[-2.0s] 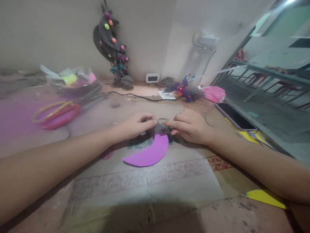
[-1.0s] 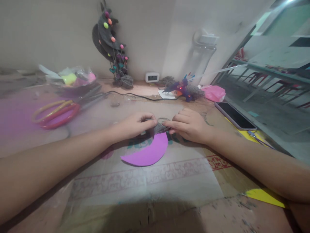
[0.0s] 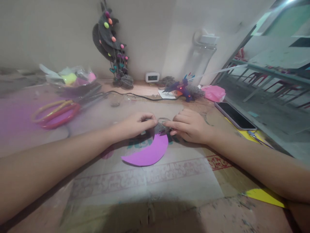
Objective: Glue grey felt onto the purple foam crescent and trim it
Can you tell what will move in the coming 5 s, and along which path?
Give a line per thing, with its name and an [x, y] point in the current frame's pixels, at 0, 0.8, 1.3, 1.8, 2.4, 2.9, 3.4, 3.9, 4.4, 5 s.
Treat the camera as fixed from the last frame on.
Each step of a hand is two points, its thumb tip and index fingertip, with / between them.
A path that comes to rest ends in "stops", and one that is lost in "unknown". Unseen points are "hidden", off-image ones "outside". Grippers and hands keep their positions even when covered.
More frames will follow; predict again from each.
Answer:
small pink-handled snips: [169, 129] [168, 129] [168, 129] [168, 130] [169, 128] [168, 129] [169, 129] [175, 107] [171, 125] [172, 116]
left hand: [158, 122]/[154, 129] [158, 122]/[154, 129] [159, 122]/[154, 130] [159, 123]/[154, 130] [159, 122]/[154, 130] [159, 123]/[154, 129] [159, 123]/[154, 130] [159, 122]/[154, 129] [159, 119]/[154, 128] [159, 121]/[162, 117]
right hand: [169, 133]/[164, 125] [169, 133]/[164, 125] [169, 133]/[165, 125] [169, 133]/[164, 125] [170, 132]/[165, 123] [169, 133]/[165, 125] [169, 133]/[164, 125] [174, 111]/[170, 103] [172, 128]/[166, 120] [172, 119]/[168, 111]

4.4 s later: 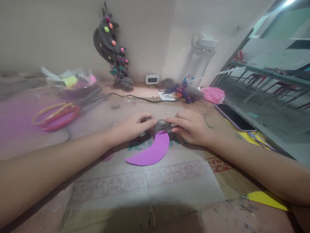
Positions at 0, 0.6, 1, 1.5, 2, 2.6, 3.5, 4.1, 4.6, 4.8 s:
purple foam crescent with grey tip: [157, 151] [156, 152] [156, 152] [158, 152] [148, 148] [148, 149] [147, 149] [148, 149] [160, 142] [160, 141]
small pink-handled snips: [171, 127] [173, 117] [174, 117] [176, 115] [169, 128] [165, 130] [161, 132] [168, 127] [170, 114] [168, 111]
left hand: [159, 121]/[154, 130] [159, 123]/[162, 119] [150, 109]/[148, 120] [161, 133]/[155, 129] [159, 120]/[157, 125] [158, 120]/[156, 126] [160, 122]/[157, 127] [159, 121]/[156, 127] [158, 118]/[158, 120] [157, 117]/[157, 118]
right hand: [172, 130]/[166, 122] [172, 121]/[168, 113] [171, 121]/[168, 112] [173, 119]/[169, 111] [172, 130]/[167, 124] [170, 133]/[163, 127] [171, 134]/[162, 131] [171, 129]/[165, 119] [170, 117]/[166, 108] [165, 126]/[160, 111]

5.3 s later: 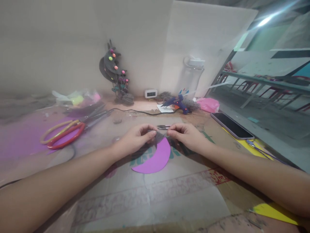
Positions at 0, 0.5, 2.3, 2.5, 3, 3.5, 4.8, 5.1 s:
purple foam crescent with grey tip: [161, 155] [161, 144] hidden [157, 144] [158, 145] [156, 148] [156, 143] [156, 141]
blue hot glue gun: [178, 102] [178, 102] [178, 102] [177, 102] [186, 100] [193, 116] [188, 124] [189, 124]
left hand: [159, 133]/[157, 134] [152, 125]/[152, 124] unknown
right hand: [167, 133]/[169, 137] [165, 139]/[164, 137] [190, 108]/[190, 101] [183, 107]/[184, 100] [181, 107]/[185, 110] [184, 122]/[186, 128] [179, 129]/[179, 131] [181, 129]/[181, 131]

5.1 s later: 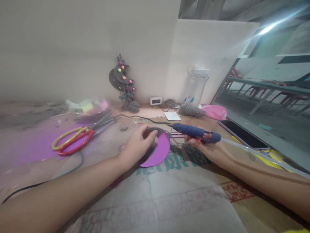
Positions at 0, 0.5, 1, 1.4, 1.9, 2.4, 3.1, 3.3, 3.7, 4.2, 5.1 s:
purple foam crescent with grey tip: [162, 150] [162, 149] [162, 148] [162, 148] [162, 148] [162, 149] [163, 150] [163, 151] [163, 152] [164, 153] [162, 158]
blue hot glue gun: [198, 134] [195, 135] [193, 137] [193, 137] [193, 137] [193, 137] [206, 113] [200, 106] [184, 108] stops
left hand: [157, 131]/[156, 134] [156, 131]/[154, 134] [157, 131]/[155, 133] [157, 131]/[155, 134] [157, 131]/[155, 134] [157, 131]/[155, 134] [157, 132]/[155, 134] [158, 132]/[156, 135] [158, 132]/[156, 135] [158, 132]/[157, 136] [160, 137]/[159, 141]
right hand: [188, 138]/[188, 140] [184, 141]/[186, 143] [183, 141]/[187, 143] [183, 142]/[186, 143] [183, 141]/[185, 142] [183, 141]/[184, 141] [197, 118]/[193, 129] [193, 111]/[191, 115] [179, 112]/[184, 115] [192, 122]/[193, 118] [171, 135]/[173, 137]

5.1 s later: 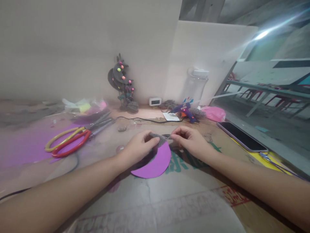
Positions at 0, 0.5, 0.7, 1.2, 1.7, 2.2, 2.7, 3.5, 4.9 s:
purple foam crescent with grey tip: [161, 160] [165, 161] [165, 156] [169, 145] [171, 136] [172, 133] [172, 126] [171, 127] [169, 126]
blue hot glue gun: [184, 110] [184, 110] [184, 110] [184, 110] [184, 110] [184, 110] [184, 110] [192, 106] [193, 144]
left hand: [159, 139]/[158, 142] [161, 140]/[160, 144] [160, 135]/[159, 139] [159, 133]/[155, 130] [161, 134]/[156, 144] [160, 135]/[156, 144] [157, 132]/[152, 141] stops
right hand: [170, 136]/[172, 138] [171, 135]/[169, 136] [179, 129]/[176, 128] [173, 141]/[175, 147] [177, 141]/[176, 144] [174, 145]/[175, 145] [197, 115]/[195, 112] [187, 113]/[187, 118] [182, 149]/[182, 144]

